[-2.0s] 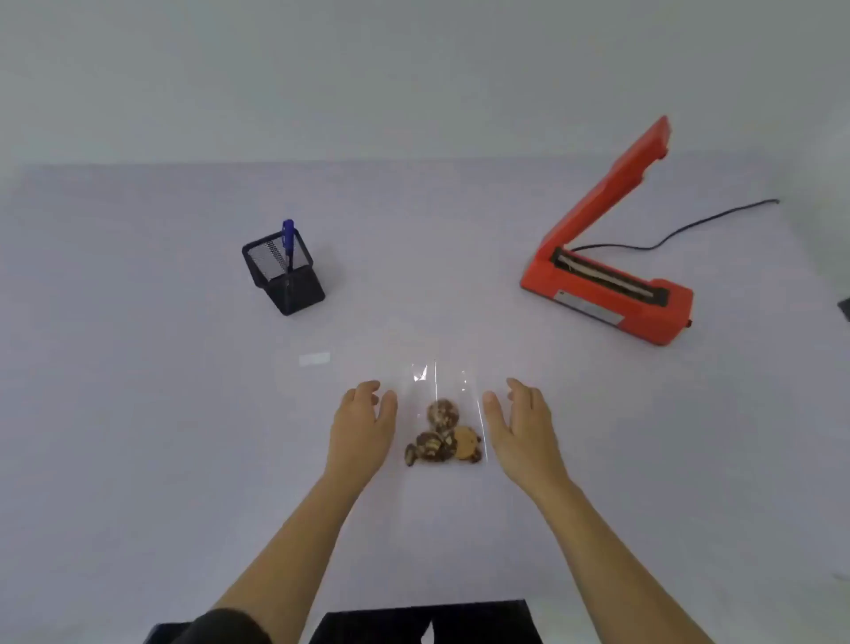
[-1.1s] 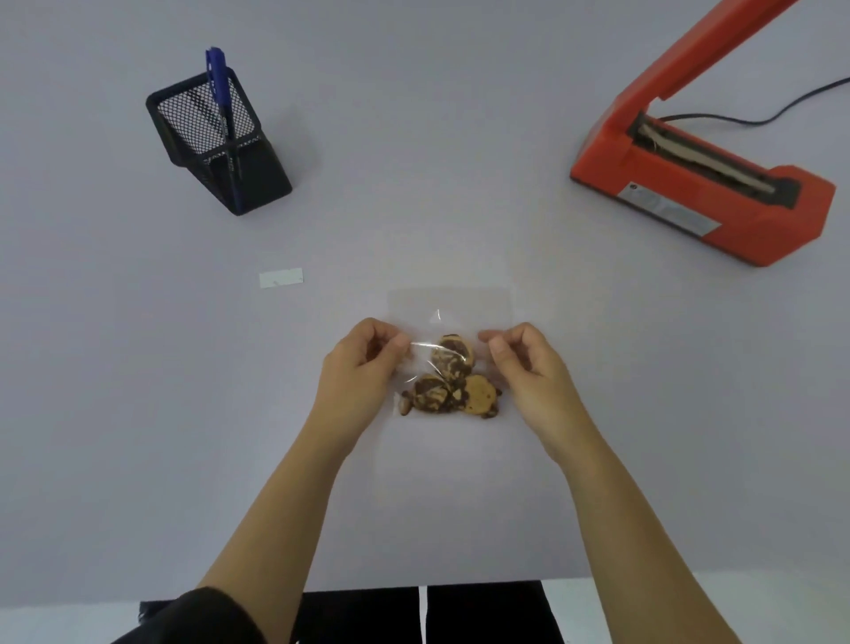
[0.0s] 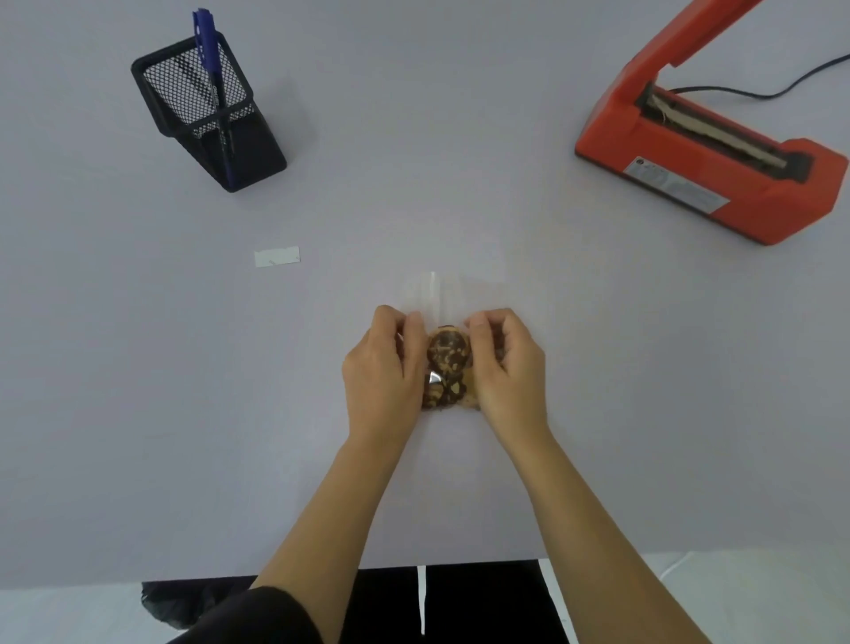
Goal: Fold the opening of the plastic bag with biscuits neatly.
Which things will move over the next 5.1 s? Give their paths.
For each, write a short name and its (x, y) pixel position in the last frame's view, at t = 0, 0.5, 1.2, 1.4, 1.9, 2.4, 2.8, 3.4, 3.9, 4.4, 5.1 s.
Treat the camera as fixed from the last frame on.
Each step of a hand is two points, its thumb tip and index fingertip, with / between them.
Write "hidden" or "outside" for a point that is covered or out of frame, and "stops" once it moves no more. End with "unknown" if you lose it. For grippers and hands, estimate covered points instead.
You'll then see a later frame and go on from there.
left hand: (408, 316)/(406, 344) (391, 314)/(402, 331) (439, 322)/(433, 323) (430, 332)/(432, 326) (405, 315)/(369, 274) (408, 324)/(396, 294) (427, 317)/(420, 319) (399, 303)/(404, 307) (405, 315)/(409, 286) (395, 320)/(420, 302) (399, 320)/(410, 301)
right hand: (476, 315)/(466, 329) (486, 314)/(478, 340) (449, 324)/(458, 338) (451, 332)/(475, 334) (466, 323)/(491, 296) (475, 320)/(500, 285) (458, 310)/(458, 308) (478, 309)/(472, 317) (472, 309)/(467, 273) (471, 311)/(457, 284) (474, 312)/(447, 313)

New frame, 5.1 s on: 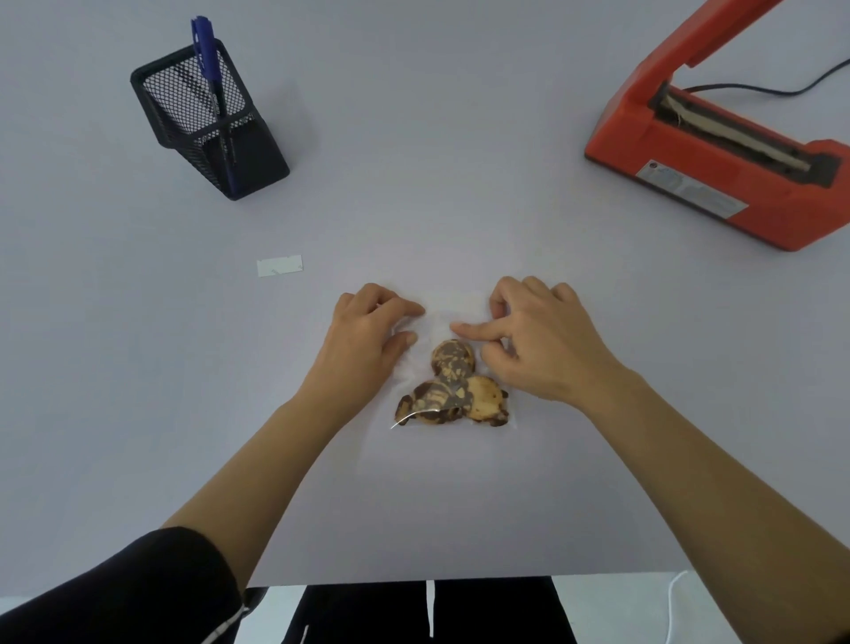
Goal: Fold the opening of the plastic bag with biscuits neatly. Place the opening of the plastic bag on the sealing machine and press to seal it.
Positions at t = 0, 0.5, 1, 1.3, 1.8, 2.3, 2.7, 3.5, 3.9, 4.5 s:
clear plastic bag of biscuits: (453, 368) (453, 368) (453, 366) (455, 367) (455, 366) (463, 363) (554, 327) (736, 221) (732, 198) (728, 198)
left hand: (401, 331)/(412, 311) (440, 327)/(439, 329) (424, 325)/(424, 325) (422, 328)/(421, 306) (419, 323)/(412, 298) (433, 316)/(434, 291) (535, 283)/(545, 262) (712, 161)/(670, 141) (698, 139)/(663, 131) (689, 143)/(663, 131)
right hand: (477, 325)/(449, 324) (453, 319)/(454, 325) (480, 328)/(476, 335) (476, 321)/(477, 314) (485, 320)/(485, 312) (496, 320)/(499, 308) (604, 306)/(615, 290) (817, 193)/outside (823, 168)/outside (822, 159)/outside

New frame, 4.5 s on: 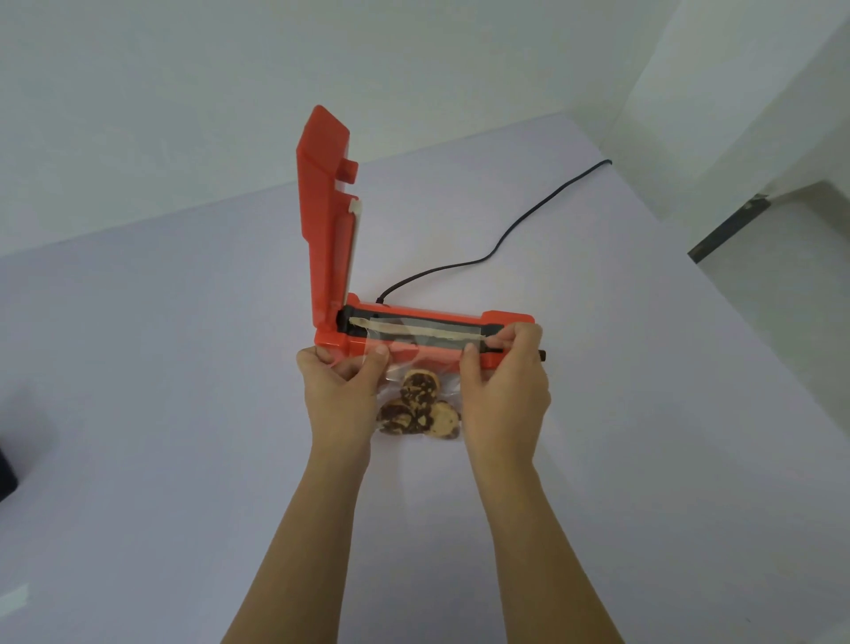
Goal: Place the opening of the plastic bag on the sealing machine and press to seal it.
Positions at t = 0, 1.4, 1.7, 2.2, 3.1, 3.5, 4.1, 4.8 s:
red heat sealer's hinged arm: (325, 219) (331, 253) (405, 263) (428, 314) stops
right hand: (478, 338)/(497, 338) (299, 192)/(274, 149) (445, 226)/(424, 195) (498, 324)/(497, 278) stops

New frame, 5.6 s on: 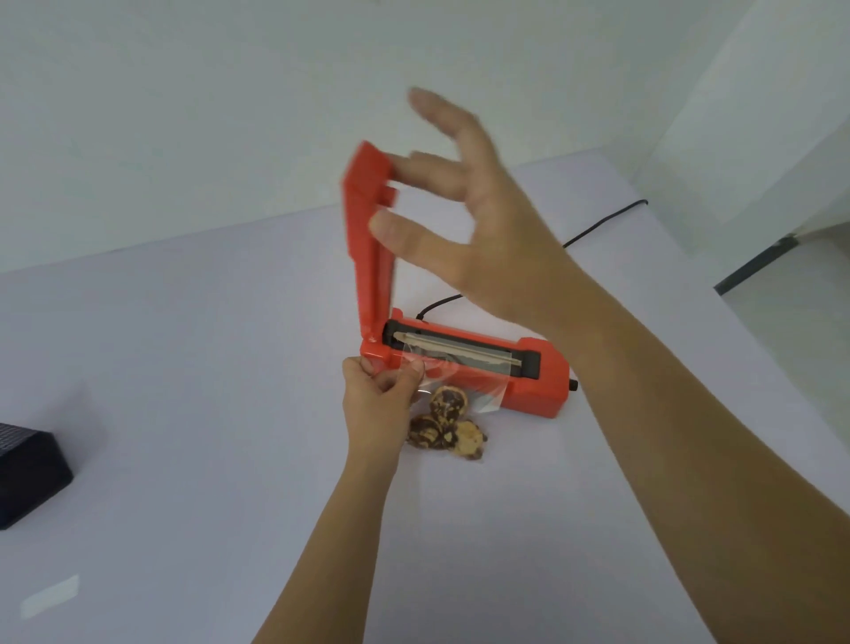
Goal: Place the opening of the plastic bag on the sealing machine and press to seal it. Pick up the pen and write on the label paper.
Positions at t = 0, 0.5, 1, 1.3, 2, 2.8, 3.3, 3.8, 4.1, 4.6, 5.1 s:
clear plastic bag of biscuits: (449, 406) (453, 408) (437, 405) (444, 407) (443, 411) (484, 379) (403, 405) (344, 437) (335, 482) (257, 574) outside
red heat sealer's hinged arm: (371, 242) (323, 239) stops
left hand: (415, 362)/(385, 371) (413, 360)/(393, 374) (503, 417)/(467, 374) (477, 416)/(466, 376) (478, 420)/(480, 384) (441, 352)/(461, 358) (352, 353)/(381, 348) (285, 388)/(313, 377) (283, 440)/(307, 425) (224, 536)/(242, 523) (202, 605)/(211, 616)
right hand: (372, 225)/(405, 112) (545, 358)/(545, 285) (527, 412)/(542, 318) (527, 409)/(544, 317) (529, 409)/(546, 314) (529, 407)/(546, 315) (528, 407)/(546, 317) (535, 405)/(551, 313) (434, 417)/(438, 367) (321, 492)/(318, 485) (299, 543)/(313, 521)

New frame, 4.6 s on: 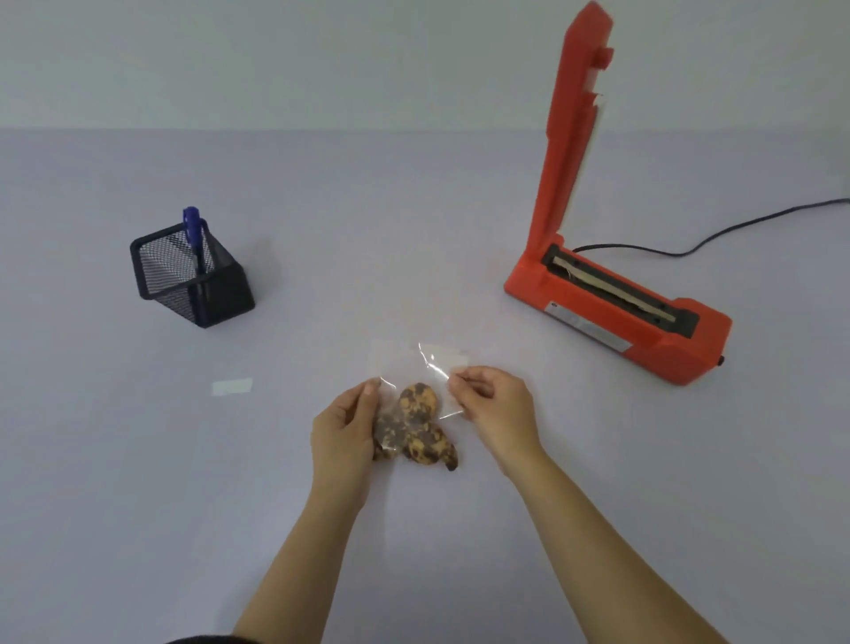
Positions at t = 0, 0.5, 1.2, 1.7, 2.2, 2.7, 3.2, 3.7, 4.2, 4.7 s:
clear plastic bag of biscuits: (417, 413) (383, 464) (251, 459) stops
blue marker pen: (199, 260) (199, 260) (199, 260) (176, 256) (214, 207) (287, 266) (307, 300) (283, 383) (280, 390) (276, 390)
small blue pen cap: hidden hidden hidden hidden (124, 273) (127, 344) (129, 402) (100, 405) stops
left hand: (371, 386)/(385, 382) (345, 432)/(347, 444) (92, 293)/(110, 297) (135, 275)/(160, 295) (157, 270)/(162, 265) (186, 296)/(189, 304) (139, 399)/(141, 397) (102, 409)/(80, 387) (201, 402)/(209, 382) (207, 403)/(213, 390)
right hand: (452, 380)/(450, 373) (427, 414)/(440, 401) (226, 249)/(234, 235) (168, 226)/(164, 211) (220, 145)/(215, 128) (254, 240)/(229, 282) (237, 276)/(250, 303) (217, 351)/(224, 378) (212, 359)/(225, 385) (208, 362)/(220, 388)

